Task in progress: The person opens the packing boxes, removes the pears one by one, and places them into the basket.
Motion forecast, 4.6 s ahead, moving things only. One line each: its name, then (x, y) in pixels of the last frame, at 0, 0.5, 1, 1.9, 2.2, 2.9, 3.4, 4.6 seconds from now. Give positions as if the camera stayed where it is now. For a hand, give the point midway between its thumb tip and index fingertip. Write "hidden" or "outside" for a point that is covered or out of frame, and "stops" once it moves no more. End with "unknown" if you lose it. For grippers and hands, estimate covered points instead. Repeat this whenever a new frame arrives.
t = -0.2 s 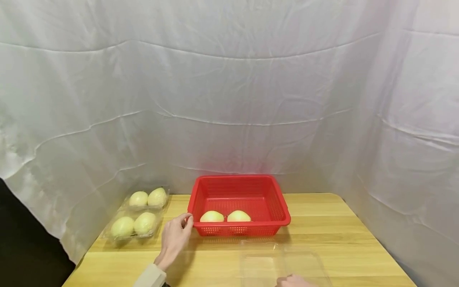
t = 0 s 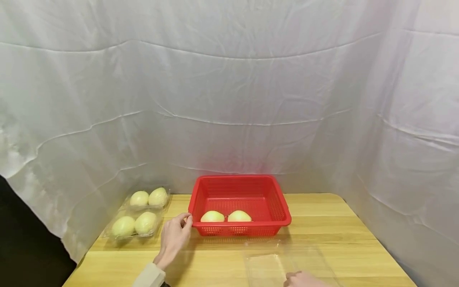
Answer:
clear plastic clamshell box: hidden (318, 259) (322, 243) (327, 219) (321, 211) stops
left hand: (193, 216) (192, 217) (190, 217) (198, 223) (198, 224) (196, 222) (173, 214) (134, 213)

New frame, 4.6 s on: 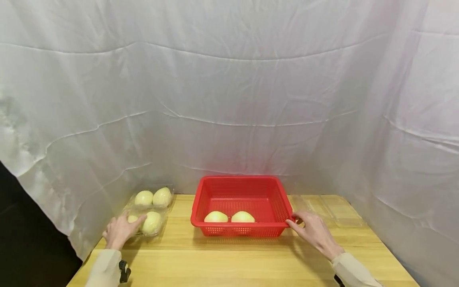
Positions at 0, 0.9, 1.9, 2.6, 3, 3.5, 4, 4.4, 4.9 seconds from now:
clear plastic clamshell box: (139, 224) (154, 232) (178, 259) (202, 265) (217, 265) (230, 266) (236, 266) stops
pale yellow pear: (131, 221) (145, 229) (174, 249) (202, 254) (216, 253) (228, 255) (234, 254) stops
pale yellow pear: (151, 222) (163, 233) (179, 272) (202, 278) (216, 278) (230, 279) (237, 279) stops
left hand: (139, 212) (151, 220) (178, 244) (205, 250) (217, 249) (229, 250) (231, 244) (228, 246) (227, 248)
right hand: (289, 220) (289, 220) (289, 222) (283, 226) (276, 233) (255, 260) (247, 274) stops

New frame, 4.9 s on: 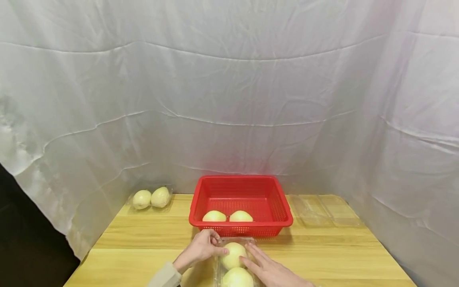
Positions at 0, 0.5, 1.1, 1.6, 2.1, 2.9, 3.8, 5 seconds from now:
left hand: (225, 247) (230, 248) (228, 250) (229, 253) (232, 244) (227, 270) outside (234, 283)

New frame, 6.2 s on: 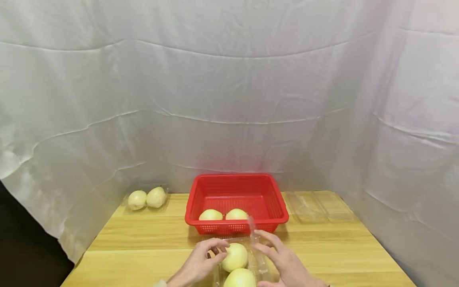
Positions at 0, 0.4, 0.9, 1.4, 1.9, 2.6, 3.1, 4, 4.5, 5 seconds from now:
clear plastic clamshell box: (244, 264) (252, 262) (259, 263) stops
pale yellow pear: (235, 257) (235, 257) (235, 257) (235, 257) (235, 257) (235, 257) (235, 257) (236, 258) (236, 249) (241, 237)
left hand: (230, 251) (224, 257) (220, 254) (220, 252) (220, 251) (231, 248) (236, 258) (241, 264) (242, 256) (246, 237)
right hand: (256, 264) (288, 253) (301, 244) (300, 244) (293, 259) (287, 231) (283, 219) stops

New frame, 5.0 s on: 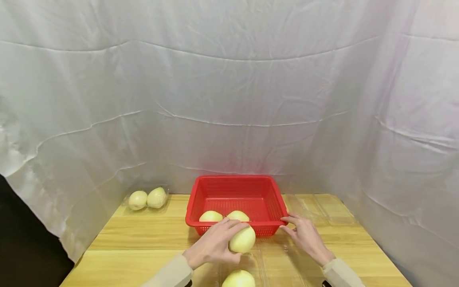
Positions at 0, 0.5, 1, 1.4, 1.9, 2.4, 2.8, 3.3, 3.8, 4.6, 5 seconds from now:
pale yellow pear: (242, 239) (251, 210) (262, 208) (265, 212) (265, 215) (265, 216) (267, 217) (264, 216) stops
left hand: (247, 239) (256, 210) (268, 206) (272, 209) (271, 213) (270, 215) (271, 215) (271, 215) (264, 211) (236, 216) (217, 218)

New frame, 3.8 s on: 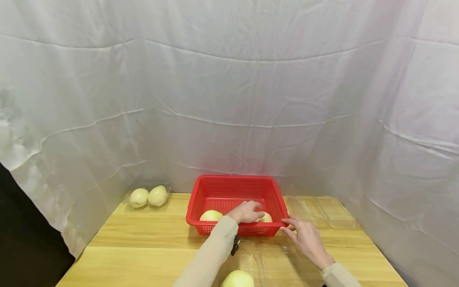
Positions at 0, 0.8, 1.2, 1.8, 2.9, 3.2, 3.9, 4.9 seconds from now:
pale yellow pear: (238, 280) (238, 280) (238, 280) (238, 280) (236, 280) (235, 279) (238, 275) (256, 209)
left hand: (265, 212) (236, 216) (218, 218) (196, 212) (192, 213) (193, 215) (191, 217) (190, 218)
right hand: (282, 224) (282, 225) (276, 229) (259, 244) (234, 286) (233, 285) (235, 278) (256, 210)

